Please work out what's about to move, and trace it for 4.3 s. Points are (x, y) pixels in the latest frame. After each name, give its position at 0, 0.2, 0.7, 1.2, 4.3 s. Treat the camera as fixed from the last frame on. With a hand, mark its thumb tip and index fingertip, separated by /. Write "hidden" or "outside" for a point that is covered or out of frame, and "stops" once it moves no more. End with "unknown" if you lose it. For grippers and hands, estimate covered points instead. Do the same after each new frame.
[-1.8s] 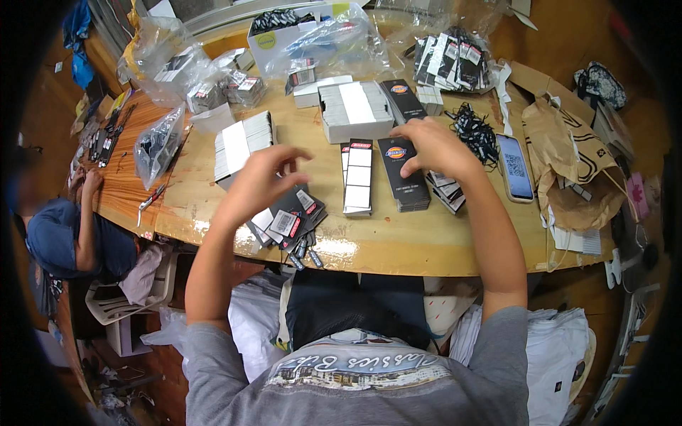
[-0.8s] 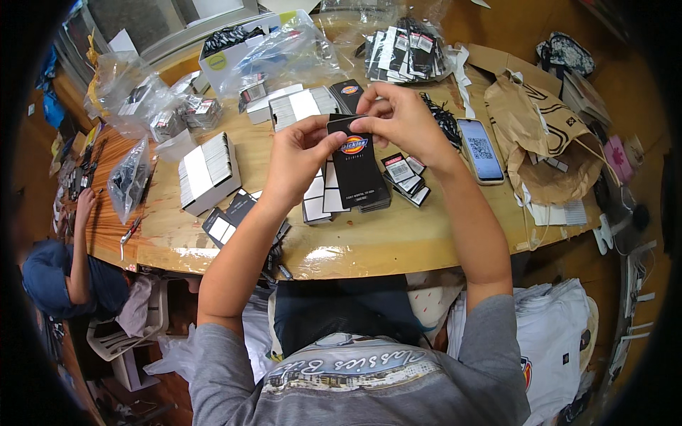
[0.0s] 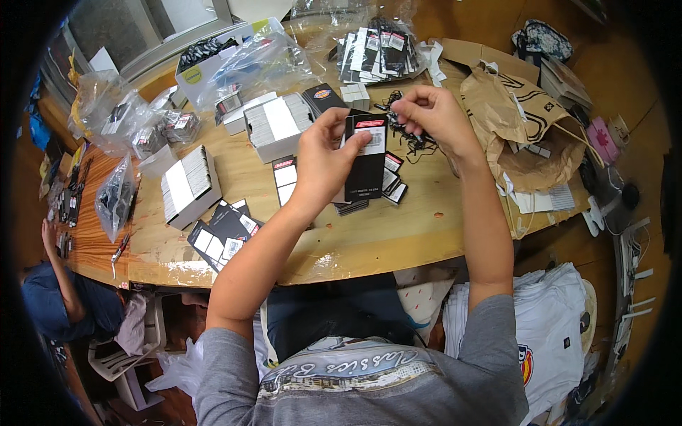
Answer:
long tag with white labels: (340, 193) (325, 195) (334, 191) (324, 187) hidden
small barcode tag: (369, 137) (352, 141) (379, 140) (371, 128) hidden
black cord with plastic seal: hidden (415, 143) (408, 94) hidden (440, 79)
left hand: (367, 136)/(359, 119) (352, 138)/(343, 122) (377, 138)/(377, 115) (361, 124)/(362, 120) unknown
right hand: (394, 115)/(401, 115) (416, 135)/(423, 134) (413, 90)/(407, 80) (415, 187)/(417, 173) (457, 73)/(443, 54)

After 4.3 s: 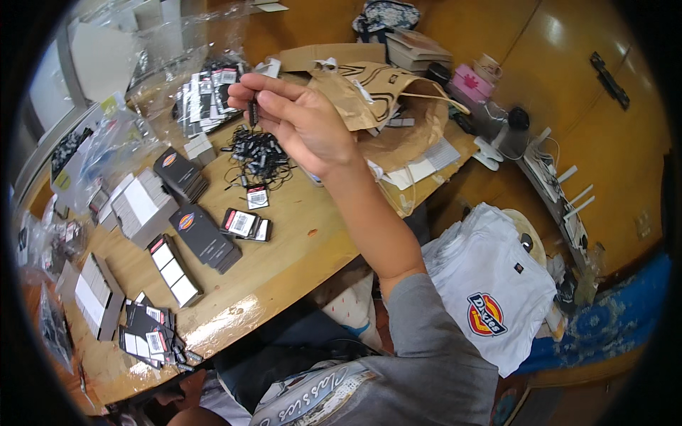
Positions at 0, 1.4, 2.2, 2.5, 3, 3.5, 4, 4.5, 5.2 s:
black Dickies hang tag: hidden (190, 273) (190, 266) (196, 267) (190, 275) (193, 268) (196, 278) (198, 276) (190, 301)
small barcode tag: hidden (188, 247) (191, 255) (195, 256) hidden hidden hidden hidden (188, 283)
black cord with plastic seal: (253, 112) (216, 247) (211, 283) (218, 283) (212, 283) (212, 286) (210, 289) (209, 300) (212, 300)
right hand: (267, 99)/(250, 85) (200, 253)/(201, 246) (203, 250)/(209, 249) (204, 251)/(206, 247) (208, 265)/(216, 259) (208, 265)/(213, 260) (209, 271)/(214, 266) (208, 277)/(211, 271) (210, 293)/(211, 281)

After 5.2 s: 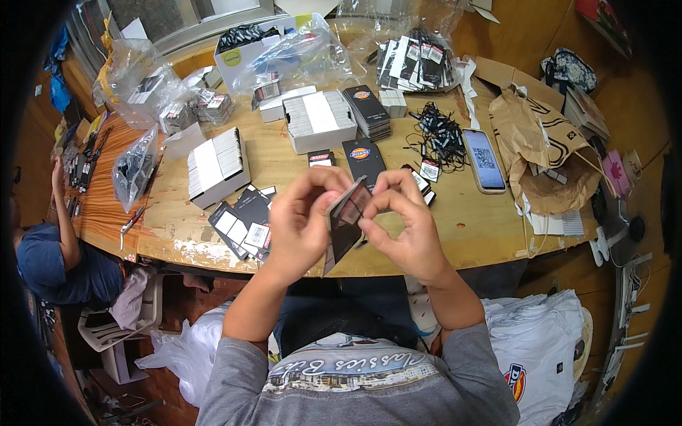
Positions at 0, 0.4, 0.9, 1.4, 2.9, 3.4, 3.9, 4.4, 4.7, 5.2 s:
black Dickies hang tag: (345, 222) (344, 217) (334, 239) (353, 223) (346, 283) (325, 281) (340, 251) (325, 239) (352, 262) (333, 269)
long tag with white labels: hidden hidden hidden (338, 209) hidden hidden hidden hidden (349, 265) hidden
small barcode tag: (355, 204) hidden hidden hidden (344, 271) (344, 263) (344, 256) (341, 260) (339, 263) (336, 266)
black cord with plastic seal: (364, 232) (370, 218) (364, 239) hidden (353, 232) (371, 224) (372, 219) (371, 221) (373, 226) (364, 244)
left hand: (338, 193)/(339, 191) (302, 186)/(298, 189) (305, 184)/(310, 179) (271, 184)/(285, 166) (306, 222)/(294, 188) (342, 232)/(324, 202) (347, 230)/(326, 207) (345, 229)/(326, 207) (349, 235)/(332, 214) (337, 217)/(340, 180)
right hand: (366, 225)/(375, 215) (403, 225)/(399, 222) (379, 230)/(377, 218) (360, 235)/(365, 218) (370, 235)/(363, 223) (384, 222)/(374, 209) (384, 214)/(376, 209) (381, 217)/(376, 215) (380, 222)/(377, 220) (372, 237)/(368, 238)

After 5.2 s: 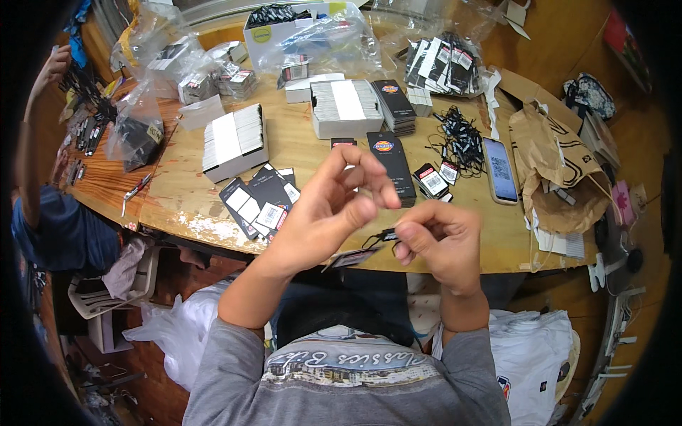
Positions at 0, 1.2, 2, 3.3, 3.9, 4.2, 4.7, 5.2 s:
black Dickies hang tag: (352, 258) (282, 259) (276, 212) hidden hidden hidden hidden hidden
small barcode tag: (354, 256) (278, 257) (271, 214) hidden hidden hidden hidden hidden
black cord with plastic seal: (384, 236) (349, 252) (294, 247) hidden hidden hidden hidden hidden
black Dickies hang tag: (391, 162) (391, 162) (391, 165) (377, 157) (399, 156) (417, 164) (391, 162) (412, 179)
long tag with white labels: (343, 158) (343, 158) (345, 172) (364, 200) (381, 197) (400, 205) (375, 205) (390, 218)
small barcode tag: hidden (432, 180) (432, 180) (432, 179) (445, 165) (436, 141) (407, 135) (430, 154)
black cord with plastic seal: hidden hidden hidden hidden hidden hidden (464, 166) (508, 119)
left hand: (376, 203)/(377, 167) (254, 258)/(274, 247) (339, 173)/(331, 135) (376, 131)/(376, 127) (396, 130)/(394, 122) (412, 140)/(411, 129) (390, 137)/(388, 126) (413, 152)/(413, 144)
right hand: (401, 229)/(395, 230) (367, 248)/(363, 231) (396, 171)/(388, 128) (434, 185)/(430, 158) (442, 159)/(443, 149) (437, 132)/(439, 122) (461, 177)/(462, 174) (515, 112)/(511, 111)

